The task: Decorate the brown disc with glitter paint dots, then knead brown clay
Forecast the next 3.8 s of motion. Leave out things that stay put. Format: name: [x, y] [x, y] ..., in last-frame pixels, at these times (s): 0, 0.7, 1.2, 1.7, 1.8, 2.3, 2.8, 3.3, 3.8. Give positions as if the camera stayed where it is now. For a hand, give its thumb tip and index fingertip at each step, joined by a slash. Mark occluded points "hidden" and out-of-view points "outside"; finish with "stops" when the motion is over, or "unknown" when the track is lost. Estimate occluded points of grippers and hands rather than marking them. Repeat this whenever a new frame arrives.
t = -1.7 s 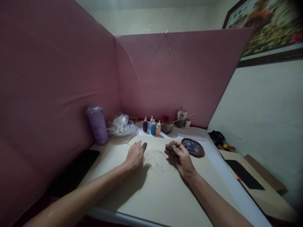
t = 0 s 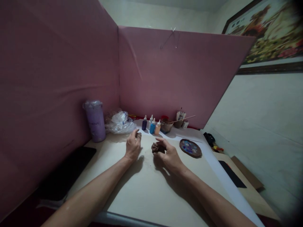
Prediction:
lump of brown clay: [158, 148] [151, 161] [153, 161] [159, 150] [164, 145] [164, 146] [163, 152] [162, 150] [158, 156]
left hand: [140, 133]/[140, 130] [138, 133]/[139, 130] [138, 133]/[138, 131] [141, 135]/[141, 133] [141, 136]/[142, 133] [151, 145]/[149, 147] [156, 148]/[151, 151] [157, 147]/[150, 153] [159, 148]/[154, 151]
right hand: [156, 153]/[156, 140] [152, 166]/[147, 150] [154, 166]/[152, 147] [158, 150]/[160, 138] [160, 146]/[164, 136] [164, 143]/[167, 138] [162, 147]/[164, 144] [160, 152]/[161, 141] [155, 157]/[154, 148]

